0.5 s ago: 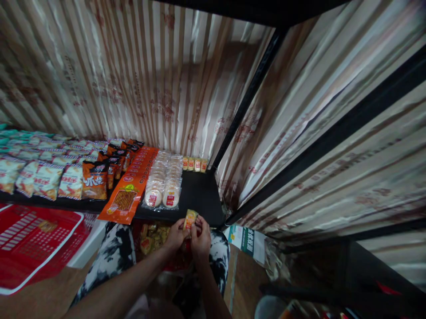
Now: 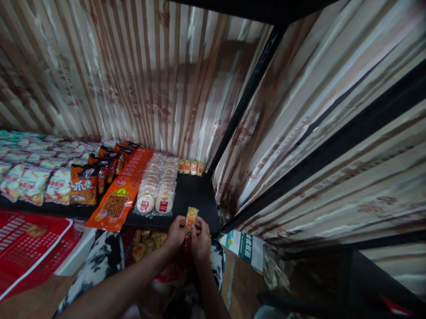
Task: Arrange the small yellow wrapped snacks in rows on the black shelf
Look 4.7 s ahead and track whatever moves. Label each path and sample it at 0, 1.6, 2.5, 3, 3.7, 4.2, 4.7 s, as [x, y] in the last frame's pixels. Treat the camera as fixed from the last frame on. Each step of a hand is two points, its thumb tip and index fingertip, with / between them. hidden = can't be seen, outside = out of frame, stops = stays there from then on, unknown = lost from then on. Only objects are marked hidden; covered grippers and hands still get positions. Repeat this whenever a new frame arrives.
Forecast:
small yellow wrapped snack: [192, 217] [201, 192] [209, 177] [207, 173] [207, 169] stops
left hand: [192, 225]/[189, 223] [197, 194]/[199, 195] [200, 182]/[203, 177] stops
right hand: [195, 226]/[195, 218] [201, 196]/[203, 191] [206, 183]/[211, 181] [205, 179]/[208, 176] [206, 175]/[207, 172] stops

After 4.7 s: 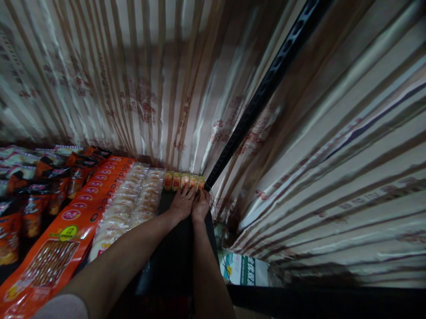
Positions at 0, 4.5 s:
left hand: [192, 201]/[197, 192] outside
right hand: [200, 195]/[198, 188] outside/[137, 305]

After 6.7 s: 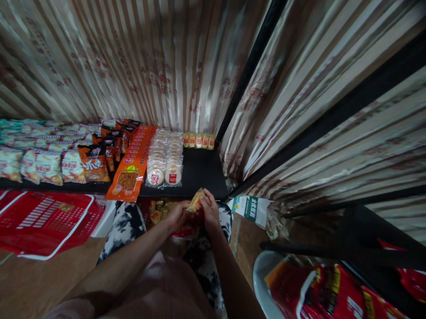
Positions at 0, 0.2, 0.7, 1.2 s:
small yellow wrapped snack: [196, 201] [199, 198] [202, 194] [203, 186]
left hand: [193, 209]/[196, 205] [192, 204]/[194, 201] [198, 200]/[197, 197] [195, 183]/[196, 180]
right hand: [201, 196]/[203, 189] [202, 193]/[205, 186] [204, 187]/[207, 186] [208, 187]/[210, 183]

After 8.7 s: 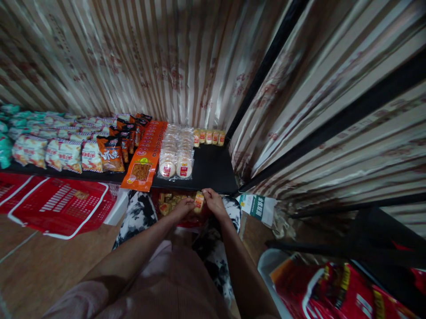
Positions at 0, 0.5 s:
small yellow wrapped snack: [198, 202] [204, 191]
left hand: [199, 204]/[196, 205] [204, 191]/[202, 194]

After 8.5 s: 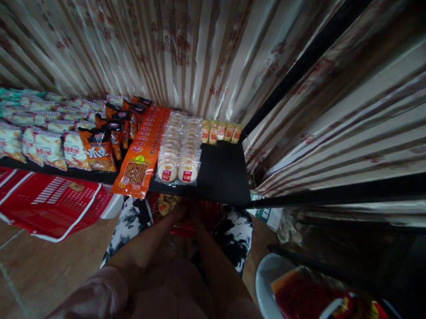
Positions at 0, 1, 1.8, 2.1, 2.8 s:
small yellow wrapped snack: hidden hidden hidden [202, 217] [225, 185]

